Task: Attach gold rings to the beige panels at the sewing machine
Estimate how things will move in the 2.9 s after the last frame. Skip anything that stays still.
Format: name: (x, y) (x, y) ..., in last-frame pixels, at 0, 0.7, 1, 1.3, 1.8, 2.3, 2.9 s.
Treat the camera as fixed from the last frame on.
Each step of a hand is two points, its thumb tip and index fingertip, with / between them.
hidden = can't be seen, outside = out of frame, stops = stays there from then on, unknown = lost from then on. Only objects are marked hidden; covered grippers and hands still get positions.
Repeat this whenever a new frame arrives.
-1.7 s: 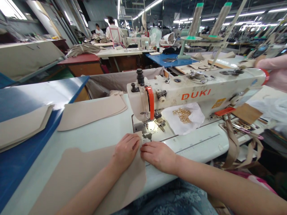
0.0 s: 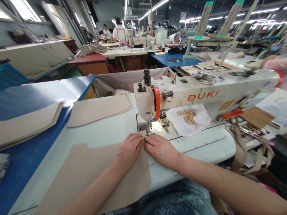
beige fabric panel: (92, 173) (107, 155) (110, 149) (111, 148) (109, 152) stops
left hand: (143, 140)/(146, 141) (150, 130)/(152, 132) (150, 127)/(153, 129) (149, 128)/(153, 128) (148, 130)/(152, 127) (148, 132)/(152, 129) (148, 129)/(151, 127)
right hand: (146, 148)/(145, 147) (152, 139)/(151, 138) (153, 133)/(151, 133) (153, 133)/(151, 133) (152, 136)/(152, 135) (152, 137)/(153, 137) (152, 137)/(152, 135)

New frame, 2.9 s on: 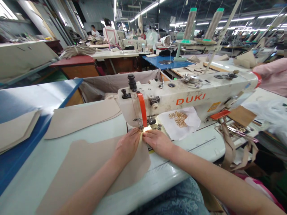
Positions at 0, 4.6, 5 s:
beige fabric panel: (94, 167) (78, 118) (78, 118)
beige fabric panel: (13, 130) (81, 186) (76, 181)
left hand: (139, 136)/(142, 133) outside/(74, 205) unknown
right hand: (144, 143)/(144, 141) (123, 181)/(107, 182) (121, 182)/(105, 187)

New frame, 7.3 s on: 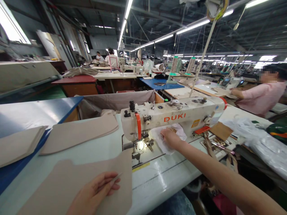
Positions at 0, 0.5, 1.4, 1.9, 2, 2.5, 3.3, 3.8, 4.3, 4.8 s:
small beige fabric strip: (117, 177) (117, 180) (132, 172) (131, 173) (131, 173) (121, 189) (120, 199) (123, 190) (125, 191) (129, 193)
small gold ring: hidden hidden (134, 171) (132, 172) (132, 173) (124, 187) (121, 193) (121, 191) (123, 192) hidden
left hand: (117, 179)/(117, 176) (117, 183)/(117, 180) (128, 179)/(134, 177) (130, 181)/(136, 179) (131, 181)/(136, 180) (123, 183)/(122, 182) (120, 199)/(118, 198) (122, 192)/(119, 195) (125, 192)/(122, 194) (127, 193)/(124, 193)
right hand: (166, 136)/(162, 138) (160, 135)/(161, 135) (137, 171)/(138, 168) (138, 174)/(132, 176) (137, 176)/(129, 180) (122, 188)/(127, 185) (119, 214)/(121, 197) (127, 189)/(129, 195) (126, 191)/(130, 185) (132, 192)/(133, 195)

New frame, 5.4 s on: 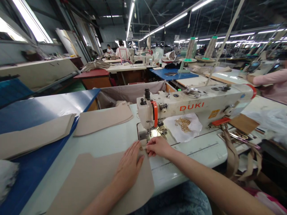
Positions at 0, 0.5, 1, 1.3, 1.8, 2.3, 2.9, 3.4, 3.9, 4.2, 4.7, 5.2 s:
beige fabric panel: (101, 180) (102, 182) (102, 181) (101, 181) (100, 179) (101, 179) (99, 181) (111, 166) (114, 159) (114, 160) (113, 164) (112, 164)
left hand: (142, 156)/(142, 143) (144, 147)/(146, 150) (143, 147)/(146, 151) (144, 147)/(146, 150) (145, 147)/(147, 150) (146, 147)/(147, 150) (145, 149)/(147, 149) (149, 138)/(152, 140) (149, 135)/(152, 137) (150, 134)/(152, 136) (150, 136)/(152, 135) (149, 138)/(151, 137)
right hand: (146, 149)/(147, 149) (147, 148)/(147, 151) (155, 154)/(153, 157) (153, 167)/(151, 164) (148, 164)/(149, 165) (147, 164)/(149, 164) (148, 157)/(147, 156) (152, 146)/(153, 146) (153, 141)/(153, 143) (153, 141)/(153, 142) (153, 145)/(152, 144) (153, 147)/(153, 146)

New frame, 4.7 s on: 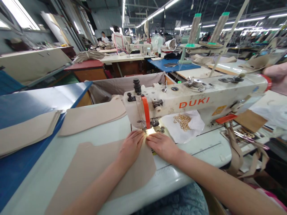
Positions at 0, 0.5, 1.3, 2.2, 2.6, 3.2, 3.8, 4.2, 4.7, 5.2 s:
beige fabric panel: (101, 169) (100, 169) (97, 175) (99, 174) (98, 174) (98, 174) (98, 175) (93, 176) (99, 167) (101, 163)
left hand: (144, 137)/(147, 135) (143, 138)/(147, 136) (145, 143)/(145, 148) (145, 143)/(145, 146) (145, 142)/(145, 146) (145, 143)/(145, 146) (146, 144)/(146, 146) (144, 145)/(146, 145) (144, 137)/(148, 138) (144, 135)/(148, 136)
right hand: (148, 146)/(147, 144) (148, 148)/(148, 147) (145, 160)/(145, 159) (146, 154)/(144, 151) (145, 154)/(144, 151) (145, 156)/(146, 156) (146, 156)/(145, 156) (146, 154)/(146, 154) (147, 146)/(148, 146) (147, 143)/(148, 144)

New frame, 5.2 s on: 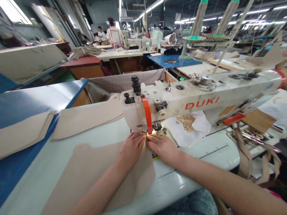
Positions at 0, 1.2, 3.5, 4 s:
beige fabric panel: (97, 172) (95, 178) outside (74, 121)
left hand: (145, 138)/(149, 139) (143, 144)/(148, 139) outside (104, 125)/(98, 118)
right hand: (148, 146)/(149, 147) (148, 152)/(149, 150) (144, 170)/(134, 166) (146, 165)/(137, 166)

